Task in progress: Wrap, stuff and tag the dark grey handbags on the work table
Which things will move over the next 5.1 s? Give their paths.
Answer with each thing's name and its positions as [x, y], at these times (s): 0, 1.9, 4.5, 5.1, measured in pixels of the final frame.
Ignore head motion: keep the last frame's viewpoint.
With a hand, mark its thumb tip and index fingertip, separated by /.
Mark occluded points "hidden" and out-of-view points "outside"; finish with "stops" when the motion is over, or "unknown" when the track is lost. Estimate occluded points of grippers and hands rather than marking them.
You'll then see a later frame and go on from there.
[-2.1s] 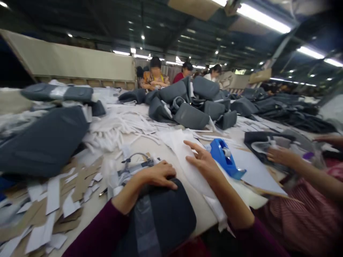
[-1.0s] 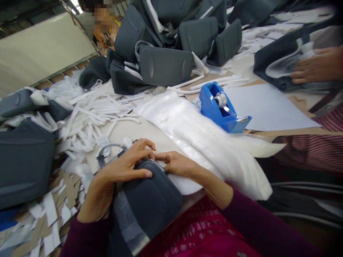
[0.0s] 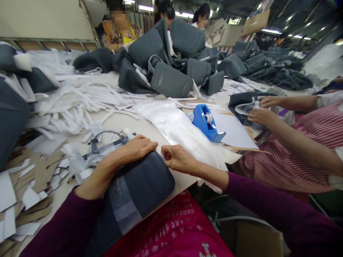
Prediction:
dark grey handbag with taped band: [133, 193] outside [69, 221] [98, 168]
right hand: [164, 163]/[166, 161] outside [50, 227]/[70, 209] [64, 221]/[81, 205]

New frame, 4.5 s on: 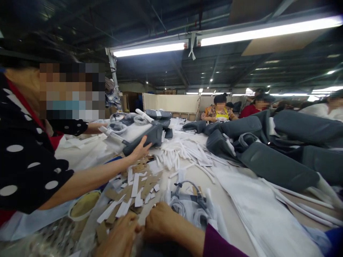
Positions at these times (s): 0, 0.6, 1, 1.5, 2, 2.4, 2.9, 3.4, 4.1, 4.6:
dark grey handbag with taped band: [163, 248] [185, 214] [182, 219] [182, 218] [181, 218] [162, 256] outside outside outside outside
white foam insert sheet: hidden hidden hidden hidden [153, 162] [128, 141] outside outside outside outside
left hand: [137, 222]/[143, 218] [158, 155]/[158, 154] [154, 155]/[155, 154] [153, 159]/[155, 158] [153, 160]/[156, 158] [126, 145]/[127, 142] [126, 221]/[131, 207] [137, 237]/[144, 216] [160, 219]/[164, 212] outside
right hand: [141, 232]/[150, 229] [141, 235]/[152, 232] [143, 234]/[151, 229] [142, 235]/[151, 230] [142, 235]/[151, 229] [143, 229]/[153, 229] [145, 221]/[160, 231] [147, 218]/[160, 229] [147, 222]/[157, 229] [147, 223]/[160, 230]

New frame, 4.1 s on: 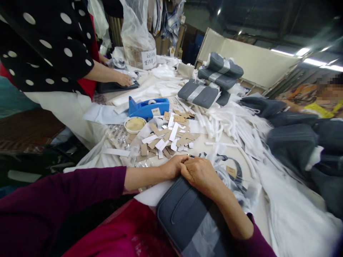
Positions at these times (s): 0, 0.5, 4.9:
dark grey handbag with taped band: [197, 221] [194, 217] [249, 102]
left hand: [190, 169]/[195, 167] [151, 194]/[162, 192] [246, 90]/[242, 87]
right hand: [181, 165]/[186, 175] [179, 165]/[188, 176] [270, 103]/[261, 109]

